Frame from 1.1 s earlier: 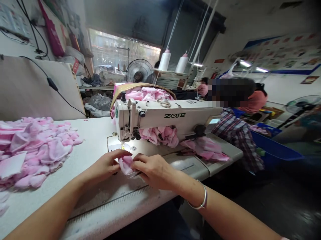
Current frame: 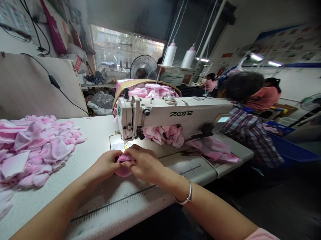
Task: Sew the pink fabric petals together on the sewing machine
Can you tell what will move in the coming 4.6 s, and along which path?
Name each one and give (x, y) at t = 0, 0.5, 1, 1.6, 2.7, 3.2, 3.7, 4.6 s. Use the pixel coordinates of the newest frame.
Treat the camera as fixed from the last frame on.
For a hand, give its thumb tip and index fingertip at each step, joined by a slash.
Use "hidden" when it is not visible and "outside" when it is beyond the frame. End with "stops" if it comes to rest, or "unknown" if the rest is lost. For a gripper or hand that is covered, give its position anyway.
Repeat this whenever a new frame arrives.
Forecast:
large pink fabric piece: (125, 165) (123, 165) (122, 162) (118, 163) (121, 164) (120, 162) (119, 160) hidden
small pink fabric petal: hidden hidden hidden hidden hidden (55, 136) (65, 138) (93, 177)
left hand: (125, 165)/(127, 163) (126, 161)/(126, 158) (123, 162)/(124, 160) (119, 156)/(117, 156) (125, 150)/(122, 150) (56, 135)/(65, 136) (56, 138)/(61, 135) (94, 183)/(100, 181)
right hand: (125, 163)/(125, 155) (128, 158)/(126, 154) (130, 160)/(128, 157) (132, 169)/(124, 169) unknown

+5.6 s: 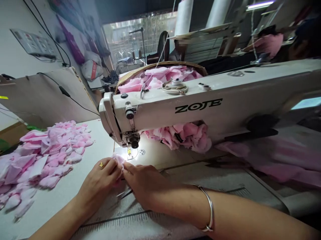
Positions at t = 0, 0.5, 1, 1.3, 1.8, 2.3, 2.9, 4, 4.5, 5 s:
large pink fabric piece: (119, 162) (116, 171) (115, 173) (116, 173) (116, 176) (115, 173) (117, 174) (118, 174) (123, 169) (124, 165)
small pink fabric petal: (118, 161) (117, 161) (117, 163) (118, 163) (118, 165) (117, 164) (118, 165) (119, 165) (123, 158) (127, 157)
metal tweezers: (125, 194) (125, 194) (125, 194) (125, 194) (148, 158) (140, 166) (125, 172) (140, 157) (132, 155) (130, 152)
left hand: (119, 175)/(122, 171) (118, 173)/(123, 166) (115, 169)/(121, 167) (117, 172)/(123, 168) (111, 170)/(121, 168) (114, 170)/(118, 165) (114, 171)/(120, 167) (116, 171)/(123, 168) (119, 168)/(130, 162) (122, 159)/(131, 156)
right hand: (138, 186)/(125, 176) (136, 183)/(125, 176) (136, 180)/(127, 179) (137, 181)/(129, 179) (134, 167)/(138, 165) (137, 175)/(132, 177) (137, 177)/(131, 178) (135, 165)/(134, 169) (143, 160)/(140, 163) (145, 154)/(142, 158)

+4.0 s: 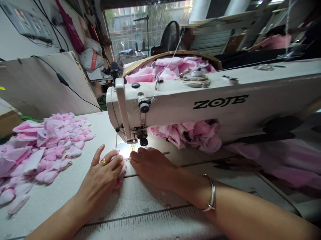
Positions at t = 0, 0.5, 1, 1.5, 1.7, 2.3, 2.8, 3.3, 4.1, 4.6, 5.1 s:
large pink fabric piece: (121, 172) (126, 166) (128, 162) (129, 163) (128, 163) (127, 164) (126, 165) (129, 163) (127, 165) (124, 164) (124, 164)
small pink fabric petal: (122, 162) (127, 155) (130, 154) (131, 155) (130, 155) (129, 157) (130, 158) (132, 157) (131, 158) (121, 149) (121, 149)
metal tweezers: (148, 156) (138, 153) (137, 150) (137, 150) (137, 151) (134, 156) (127, 185) stops
left hand: (119, 169)/(126, 165) (122, 165)/(134, 160) (125, 156)/(135, 153) (127, 157)/(133, 156) (126, 157)/(134, 156) (125, 158)/(133, 155) (128, 157)/(131, 158) (130, 162)/(137, 158) (133, 165)/(137, 161) (102, 154)/(107, 154) (77, 150)/(83, 150)
right hand: (139, 162)/(138, 167) (147, 157)/(145, 161) (150, 151)/(146, 155) (149, 153)/(144, 157) (149, 153)/(146, 157) (142, 158)/(144, 159) (140, 174)/(134, 173) (138, 180)/(132, 173) (142, 181)/(134, 178) (143, 163)/(136, 164) (143, 163)/(136, 163)

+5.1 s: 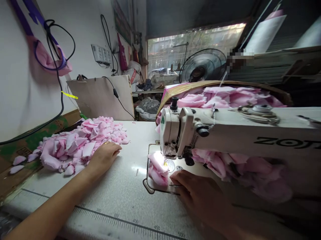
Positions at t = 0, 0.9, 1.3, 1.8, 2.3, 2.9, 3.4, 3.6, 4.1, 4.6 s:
large pink fabric piece: (158, 170) (158, 170) (158, 170) (158, 170) (158, 170) (164, 178) (163, 180) stops
small pink fabric petal: (117, 148) (168, 176) (167, 176) (161, 169) (161, 168) (164, 168) (170, 167) (171, 169) (170, 169) (167, 169)
metal tweezers: (175, 189) (180, 196) (176, 187) (175, 176) (177, 178) (178, 174) (181, 173) (182, 172) (181, 173) (173, 171)
left hand: (119, 151)/(122, 151) (175, 182)/(175, 174) (171, 174)/(170, 171) (167, 171)/(164, 163) (166, 169)/(162, 162) (163, 170)/(165, 164) (167, 170)/(163, 164) (162, 168)/(160, 167) (164, 170)/(162, 170) (163, 170)/(162, 170)
right hand: (179, 184)/(172, 180) (180, 186)/(174, 180) (174, 188)/(168, 178) (177, 177)/(166, 171) (176, 178)/(167, 172) (181, 177)/(177, 178) (186, 175)/(187, 178) (186, 176)/(188, 179) (183, 175)/(184, 177) (177, 173)/(176, 174)

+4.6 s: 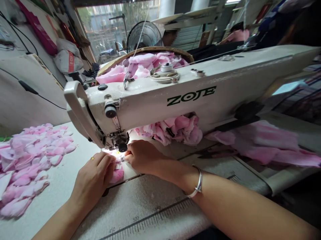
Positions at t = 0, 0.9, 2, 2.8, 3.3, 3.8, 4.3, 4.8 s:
left hand: (113, 163)/(114, 162) (113, 166)/(119, 163) (118, 166)/(123, 162) (115, 167)/(122, 160) (116, 167)/(122, 159) (112, 163)/(118, 160) (114, 164)/(119, 160) (115, 170)/(123, 160)
right hand: (128, 157)/(129, 158) (128, 153)/(130, 154) (130, 153)/(130, 153) (133, 151)/(131, 152) (136, 148)/(130, 150) (133, 154)/(134, 155) stops

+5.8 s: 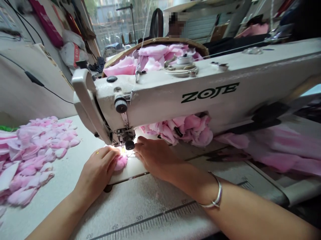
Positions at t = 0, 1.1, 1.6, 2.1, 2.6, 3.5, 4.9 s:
large pink fabric piece: (120, 162) (122, 159) (118, 154) (121, 156) (117, 151) (110, 147) (113, 161)
metal tweezers: (132, 155) (132, 154) (131, 150) (131, 153) (131, 156) (130, 156) (120, 158)
left hand: (116, 157)/(121, 155) (123, 163)/(129, 157) (122, 160)/(127, 154) (119, 155)/(119, 156) (123, 159)/(127, 156) (123, 161)/(129, 155) (113, 159)/(117, 157)

